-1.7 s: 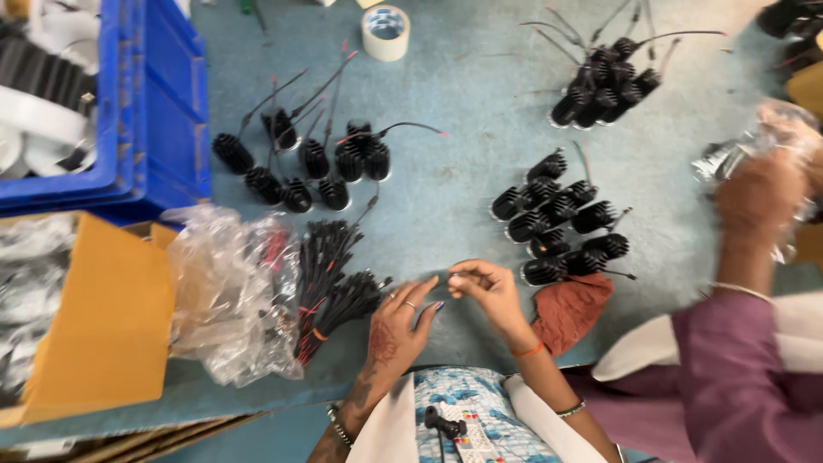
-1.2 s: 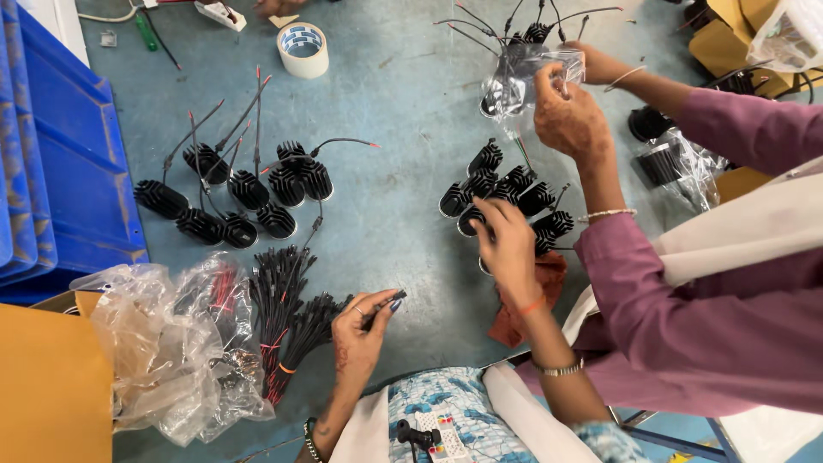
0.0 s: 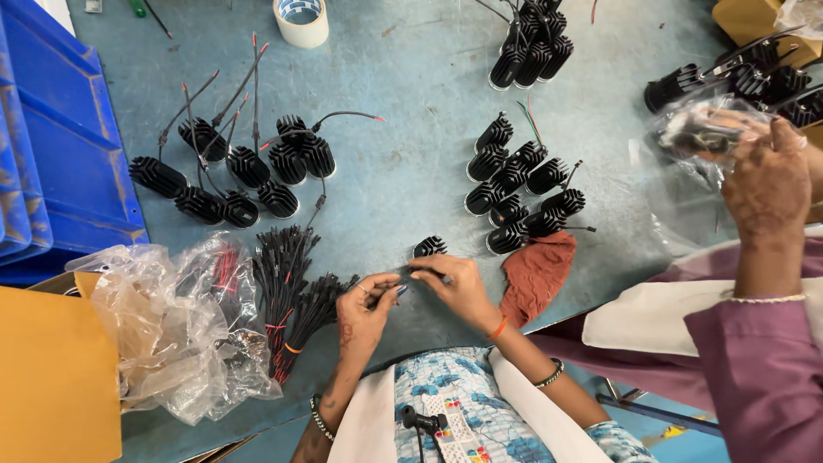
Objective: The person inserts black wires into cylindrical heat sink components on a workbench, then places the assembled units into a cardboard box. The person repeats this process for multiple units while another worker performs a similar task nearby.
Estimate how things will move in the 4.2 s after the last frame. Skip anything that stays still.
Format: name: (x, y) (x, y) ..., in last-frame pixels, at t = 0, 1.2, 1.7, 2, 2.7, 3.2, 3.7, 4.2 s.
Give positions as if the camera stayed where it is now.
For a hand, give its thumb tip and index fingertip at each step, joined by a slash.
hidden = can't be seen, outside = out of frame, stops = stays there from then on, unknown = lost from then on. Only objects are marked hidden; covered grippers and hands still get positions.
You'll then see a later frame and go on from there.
black finned cylindrical heat sink: (430, 251) (428, 261) (429, 260) (428, 260) (429, 264) (400, 213) (343, 119) (334, 142)
black finned cylindrical heat sink: (484, 197) (484, 197) (484, 197) (484, 197) (484, 197) (484, 197) (484, 197) (469, 211)
black connector wire with red tip: (390, 284) (399, 292) (403, 292) (407, 294) (409, 299) (343, 174) (286, 65) (284, 91)
left hand: (397, 289)/(396, 277) (398, 295)/(401, 288) (398, 298)/(402, 290) (400, 297)/(404, 289) (403, 299)/(408, 294) (330, 290)/(326, 266) (296, 301)/(294, 282) (322, 324)/(316, 298)
right hand: (415, 276)/(413, 261) (422, 292)/(410, 280) (421, 295)/(409, 283) (422, 293)/(414, 275) (423, 302)/(422, 289) (388, 222)/(412, 198) (329, 129)/(353, 102) (457, 240)/(457, 203)

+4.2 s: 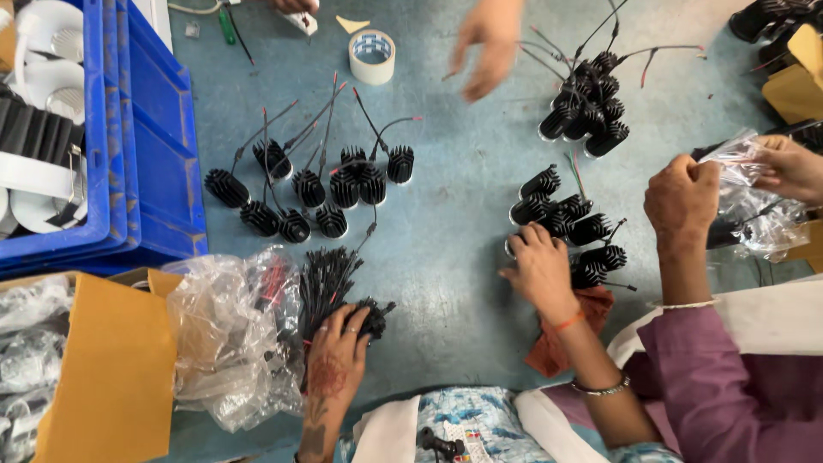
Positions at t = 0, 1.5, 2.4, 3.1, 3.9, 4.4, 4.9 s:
black finned cylindrical heat sink: (517, 244) (482, 282) (484, 282) (481, 295) (481, 301) stops
black connector wire with red tip: hidden (367, 313) (428, 316) (449, 325) (453, 331) (453, 336) (453, 339)
left hand: (366, 335)/(365, 309) (359, 316)/(359, 305) (425, 319)/(431, 306) (445, 326)/(447, 316) (443, 332)/(445, 325) (439, 334)/(445, 330) (443, 340)/(445, 333)
right hand: (504, 272)/(510, 236) (373, 336)/(367, 308) (484, 317)/(475, 298) (472, 327)/(464, 315) (462, 332)/(463, 324) (461, 338)/(458, 332) (489, 327)/(473, 295)

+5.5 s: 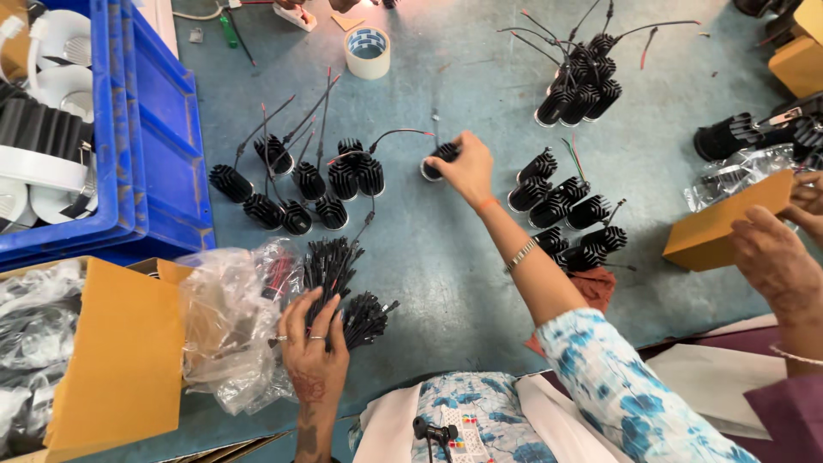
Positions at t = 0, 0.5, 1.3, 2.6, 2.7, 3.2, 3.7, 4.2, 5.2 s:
black finned cylindrical heat sink: (440, 161) (415, 153) (415, 153) (415, 153) (415, 153) (415, 153) (415, 153) hidden hidden
black finned cylindrical heat sink: (566, 261) (566, 261) (566, 261) (484, 310) (482, 310) (483, 308) (468, 315) (475, 319) (475, 325)
black connector wire with red tip: (436, 96) (376, 104) (376, 104) (376, 104) (376, 104) (376, 104) (376, 104) hidden hidden
black connector wire with red tip: hidden hidden (465, 309) (440, 314) (438, 314) (419, 313) (448, 323) (442, 328) (435, 335)
left hand: (338, 314)/(335, 297) (368, 335)/(344, 301) (452, 327)/(454, 294) (444, 317)/(451, 304) (439, 318)/(445, 305) (418, 318)/(423, 305) (446, 327)/(452, 317) (445, 327)/(450, 318) (431, 337)/(435, 323)
right hand: (429, 159)/(455, 150) (413, 198)/(424, 183) (475, 316)/(474, 305) (474, 320)/(480, 311) (475, 321)/(481, 312) (478, 319)/(481, 311) (457, 341)/(455, 336) (464, 338)/(464, 330) (455, 342)/(455, 328)

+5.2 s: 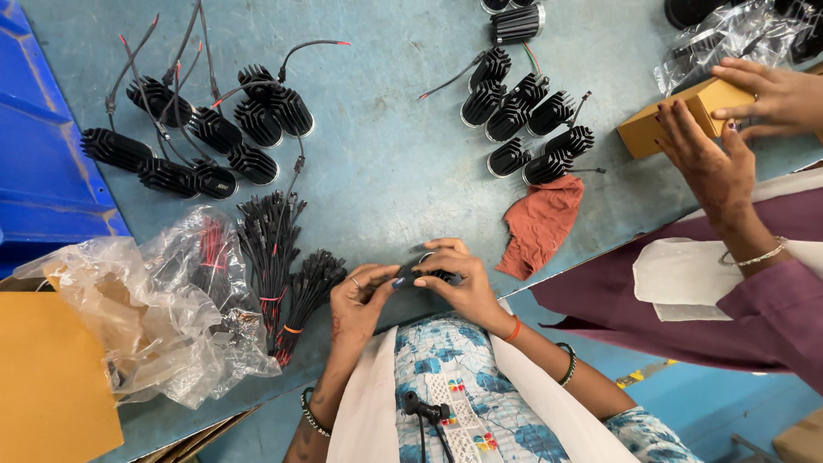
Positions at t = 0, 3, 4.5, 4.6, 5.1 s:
black finned cylindrical heat sink: (435, 266) (252, 85) stops
black connector wire with red tip: (396, 280) hidden outside stops
left hand: (393, 282)/(395, 267) (327, 331)/(315, 297) (262, 293)/(211, 267) (269, 294)/(219, 265) (270, 296)/(208, 264)
right hand: (418, 285)/(416, 271) (290, 283)/(284, 252) (244, 275)/(220, 256) (250, 278)/(231, 261) (255, 274)/(225, 267)

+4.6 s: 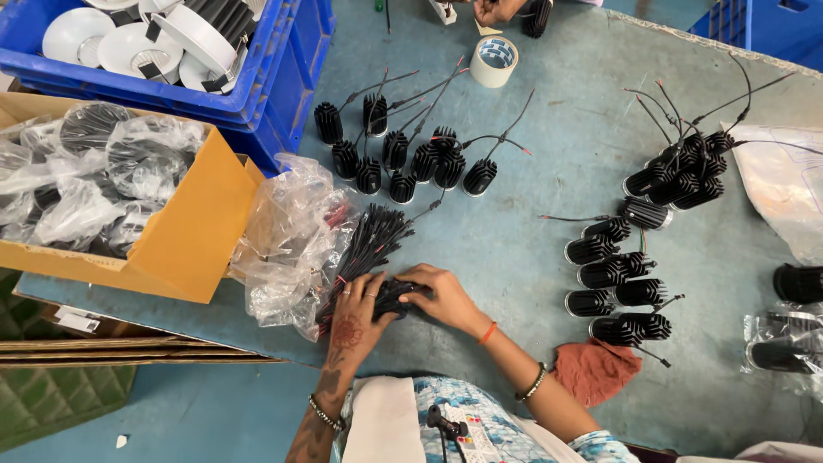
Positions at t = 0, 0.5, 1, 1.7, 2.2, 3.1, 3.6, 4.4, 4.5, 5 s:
black finned cylindrical heat sink: (589, 302) (589, 302) (589, 302) (589, 302) (589, 302) (589, 302) (589, 302) (585, 299) (588, 300) (579, 317)
black connector wire with red tip: hidden hidden hidden hidden hidden (471, 286) (484, 331) (454, 317) (457, 315) (462, 322)
black connector wire with red tip: hidden hidden hidden hidden hidden (462, 292) (477, 301) stops
black connector wire with red tip: hidden hidden hidden hidden hidden (473, 285) (486, 299) stops
left hand: (395, 317)/(383, 273) (398, 320)/(381, 268) (396, 313)/(379, 281) (390, 308)/(382, 285) (388, 311)/(379, 285) (405, 321)/(405, 284) (475, 344)/(485, 316) (461, 323)/(470, 308) (462, 322)/(475, 311) (469, 327)/(474, 314)
right hand: (403, 298)/(398, 277) (414, 298)/(401, 280) (393, 307)/(388, 291) (395, 307)/(383, 296) (383, 316)/(379, 302) (500, 297)/(499, 293) (495, 331)/(500, 324) (603, 304)/(608, 289) (604, 305)/(610, 288) (593, 319)/(600, 308)

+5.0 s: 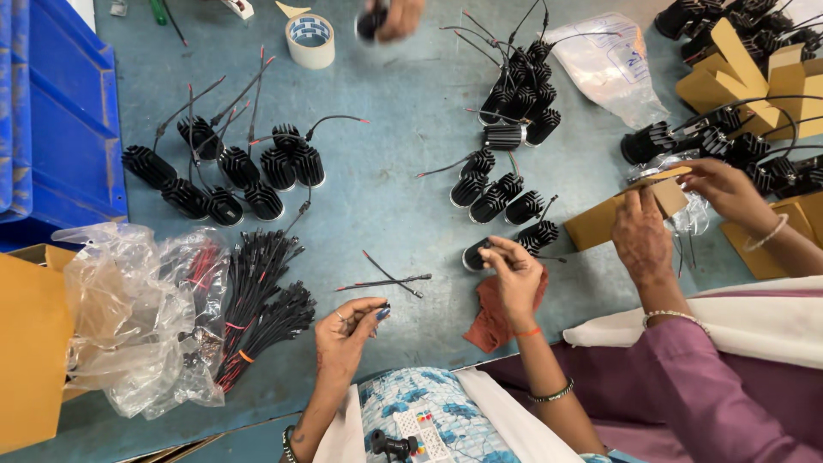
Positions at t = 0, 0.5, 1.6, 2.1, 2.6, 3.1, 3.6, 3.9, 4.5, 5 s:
black finned cylindrical heat sink: (478, 255) (441, 295) (425, 307) (424, 308) (420, 315) (429, 318) (453, 241) (391, 164) (357, 172) (357, 172)
black connector wire with red tip: (373, 313) (382, 323) (393, 331) (394, 334) (391, 342) (401, 342) (395, 178) (391, 87) (317, 91) (317, 91)
left hand: (381, 313)/(381, 299) (397, 325)/(399, 313) (395, 337)/(396, 330) (393, 340)/(399, 333) (388, 344)/(396, 339) (403, 343)/(403, 335) (317, 308)/(310, 293) (286, 332)/(288, 315) (316, 325)/(316, 310) (398, 303)/(408, 285)
right hand: (489, 252)/(491, 239) (438, 314)/(435, 302) (413, 338)/(408, 326) (411, 342)/(405, 332) (413, 344)/(410, 336) (423, 350)/(418, 324) (445, 250)/(465, 228) (376, 168)/(395, 152) (397, 263)/(394, 244) (420, 294)/(421, 286)

